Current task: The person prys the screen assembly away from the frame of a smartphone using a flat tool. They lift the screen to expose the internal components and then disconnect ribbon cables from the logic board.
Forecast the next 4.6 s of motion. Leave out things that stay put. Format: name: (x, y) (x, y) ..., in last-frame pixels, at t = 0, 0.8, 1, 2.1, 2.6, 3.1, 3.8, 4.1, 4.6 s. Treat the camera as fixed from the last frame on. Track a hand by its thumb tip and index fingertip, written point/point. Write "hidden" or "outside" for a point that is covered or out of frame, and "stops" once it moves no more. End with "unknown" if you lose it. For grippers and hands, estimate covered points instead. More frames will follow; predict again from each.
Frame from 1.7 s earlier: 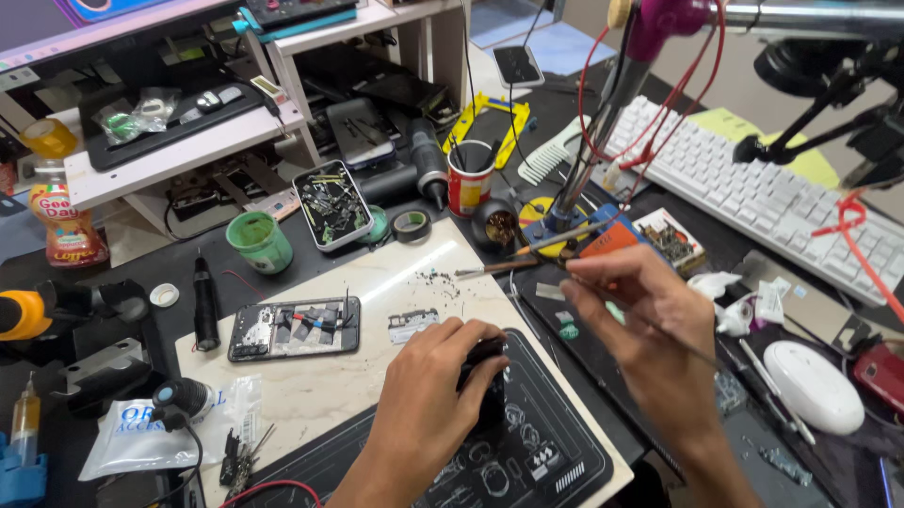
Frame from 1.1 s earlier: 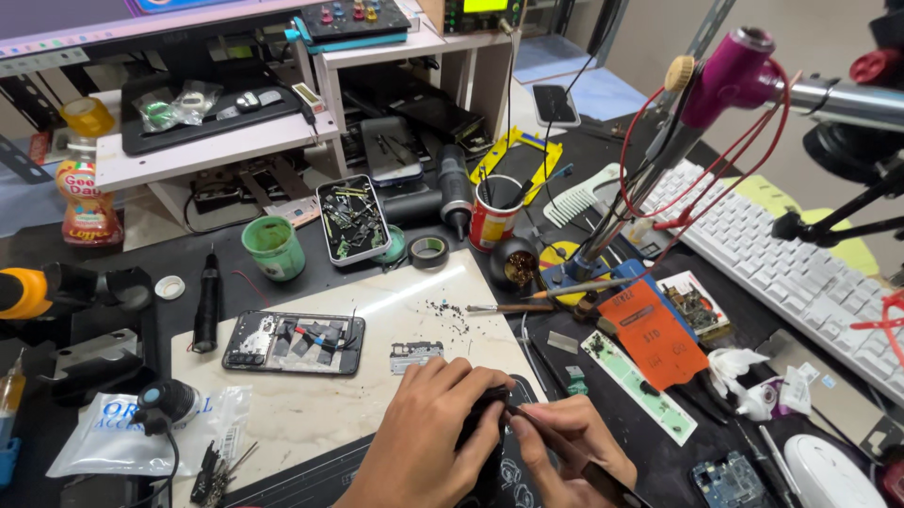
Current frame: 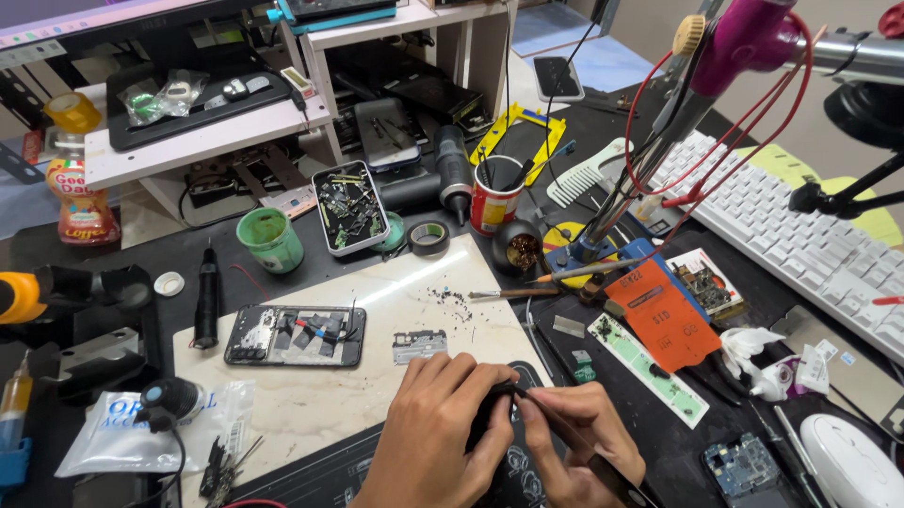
black smartphone: (484, 415) (484, 440) (488, 444) (476, 432) (512, 459) (500, 458) (495, 446) (509, 455) (502, 458)
flat metal pry tool with black label: (586, 454) (590, 488) (597, 492) (570, 490) (560, 493) (567, 471) (640, 458) (643, 462) (643, 472)
left hand: (502, 412)/(504, 378) (512, 413)/(513, 394) (513, 417)/(514, 401) (501, 394)/(503, 386) (503, 391)/(508, 384) (521, 417)/(536, 397) (530, 425)/(550, 415) (557, 477)/(565, 447) (551, 459)/(556, 447)
right hand: (529, 406)/(539, 396) (520, 419)/(530, 396) (523, 426)/(533, 408) (511, 455)/(511, 441) (512, 468)/(513, 459) (520, 474)/(517, 457) (574, 451)/(560, 429) (577, 458)/(578, 438) (568, 455)/(574, 448)

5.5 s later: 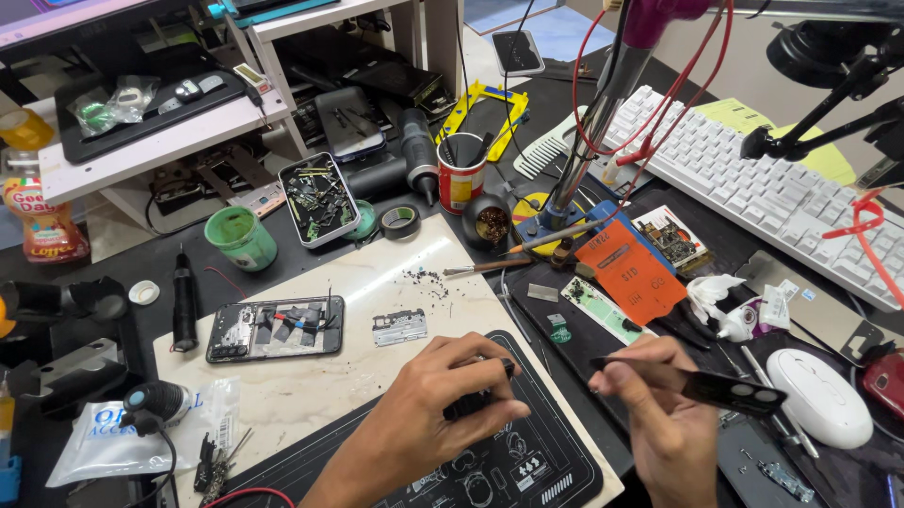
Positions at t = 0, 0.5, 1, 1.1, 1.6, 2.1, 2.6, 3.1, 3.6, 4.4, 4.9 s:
black smartphone: (473, 399) (476, 405) (456, 400) (454, 400) (456, 401) (451, 393) (451, 393) (445, 398) stops
flat metal pry tool with black label: (689, 382) (595, 442) (561, 411) (557, 406) (551, 407) (537, 427) (541, 430) (525, 431) (536, 417) (542, 410) (535, 416)
left hand: (521, 415)/(497, 399) (479, 359)/(503, 344) (447, 341)/(475, 339) (445, 342)/(475, 337) (442, 346)/(471, 344) (443, 353)/(463, 342) (440, 351)/(460, 341) (432, 346)/(459, 339) (430, 347)/(459, 346) (437, 343)/(466, 340) (426, 348)/(460, 342)
right hand: (613, 370)/(619, 365) (517, 387)/(530, 371) (496, 371)/(502, 358) (491, 367)/(498, 354) (485, 364)/(492, 350) (476, 371)/(484, 355) (473, 368)/(481, 354) (473, 395)/(477, 381) (474, 399)/(476, 388) (481, 401)/(483, 390) (479, 395)/(479, 383)

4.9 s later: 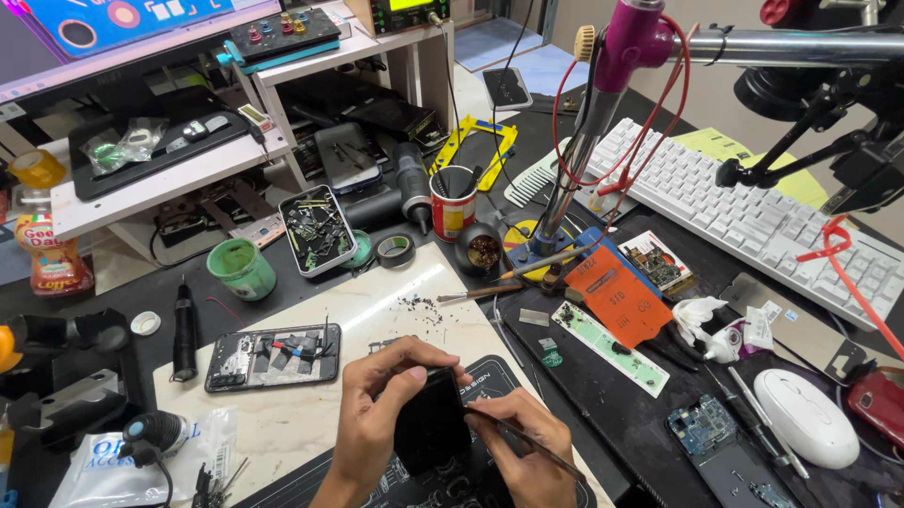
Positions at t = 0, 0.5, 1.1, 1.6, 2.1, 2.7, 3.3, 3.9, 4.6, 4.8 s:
flat metal pry tool with black label: (527, 440) (529, 436) (523, 429) (546, 463) (536, 433) (533, 443) (531, 437) (532, 422) (523, 438) (520, 429)
right hand: (473, 421)/(472, 409) (473, 420)/(471, 406) (475, 422)/(473, 411) (486, 416)/(486, 390) (473, 396)/(479, 382) (465, 392)/(475, 378) (462, 386)/(469, 377) (467, 395)/(467, 388) (470, 417)/(474, 413) (470, 419)/(470, 411)

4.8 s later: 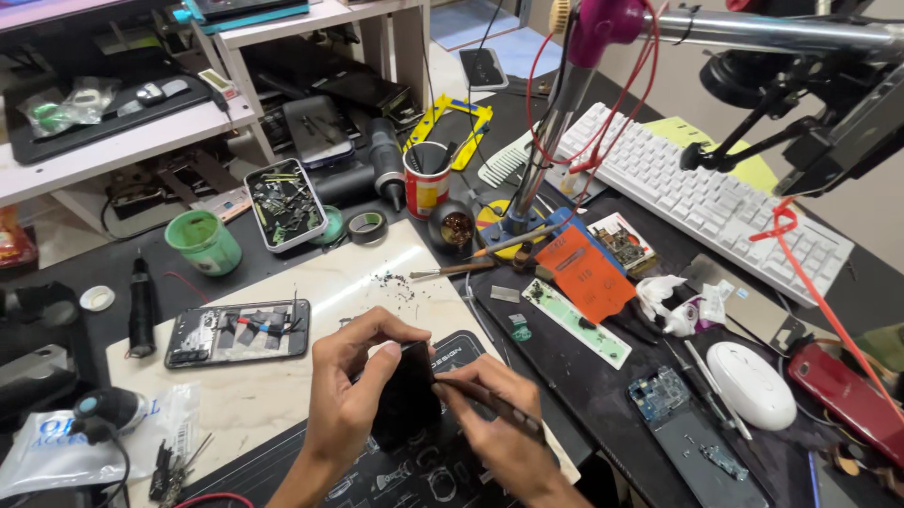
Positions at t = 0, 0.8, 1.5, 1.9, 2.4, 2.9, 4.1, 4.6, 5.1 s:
black smartphone: (404, 397) (379, 385) (375, 387) (383, 389) (379, 393) (380, 392) (391, 396) stops
flat metal pry tool with black label: (489, 401) (486, 393) (486, 400) (486, 407) (490, 403) (490, 399) (482, 379) (485, 389) (489, 398)
left hand: (395, 350)/(421, 346) (360, 333)/(392, 328) (352, 332)/(386, 328) (360, 336)/(395, 331) (356, 337)/(391, 337) (352, 337)/(388, 339) (366, 331)/(394, 328) (372, 329)/(400, 326) (374, 335)/(402, 335)

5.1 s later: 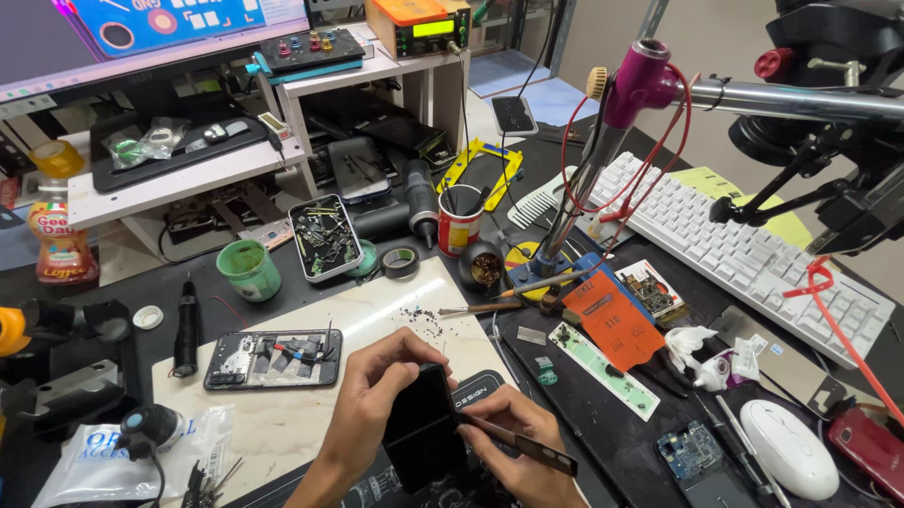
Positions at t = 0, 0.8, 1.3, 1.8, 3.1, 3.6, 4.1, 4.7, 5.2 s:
black smartphone: (422, 428) (420, 434) (411, 424) stops
flat metal pry tool with black label: (517, 440) (514, 451) (507, 437) (503, 439) (499, 424) (498, 420) (503, 412) stops
left hand: (412, 368)/(438, 371) (418, 379)/(447, 379) (402, 364)/(431, 367) (396, 362)/(422, 363) (394, 356)/(423, 355) (390, 356)/(419, 355) (394, 362)/(421, 362) (394, 368)/(423, 368) (395, 367)/(426, 369)
right hand: (466, 432)/(472, 418) (457, 439)/(466, 427) (453, 424)/(456, 418) (451, 419)/(454, 411) (443, 415)/(450, 412) (449, 417)/(447, 407) (454, 417)/(452, 411) stops

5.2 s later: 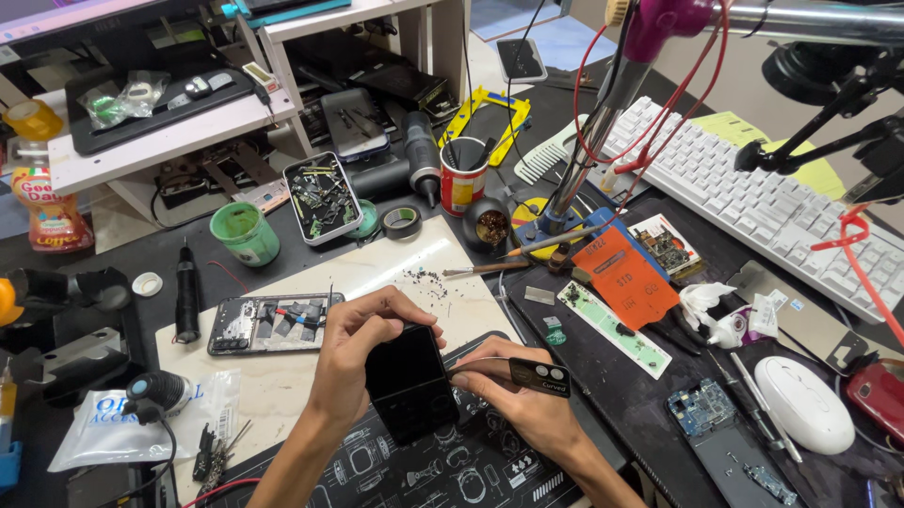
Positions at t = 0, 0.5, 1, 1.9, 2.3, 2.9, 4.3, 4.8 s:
black smartphone: (411, 384) (409, 380) (407, 384) (408, 386) (407, 382) (396, 373) (467, 425) (516, 434)
flat metal pry tool with black label: (511, 368) (507, 384) (509, 371) (510, 371) (505, 376) (487, 376) (572, 450) (605, 425)
left hand: (394, 329)/(426, 330) (391, 322)/(421, 324) (389, 326)/(422, 327) (393, 330)/(425, 331) (389, 319)/(418, 321) (368, 309)/(399, 309) (443, 367)/(481, 372) (485, 342)/(513, 353)
right hand: (460, 381)/(454, 373) (455, 378)/(455, 367) (456, 379)/(452, 369) (457, 381)/(453, 375) (453, 374)/(451, 368) (440, 364)/(438, 353) (516, 428)/(515, 415) (554, 420)/(546, 394)

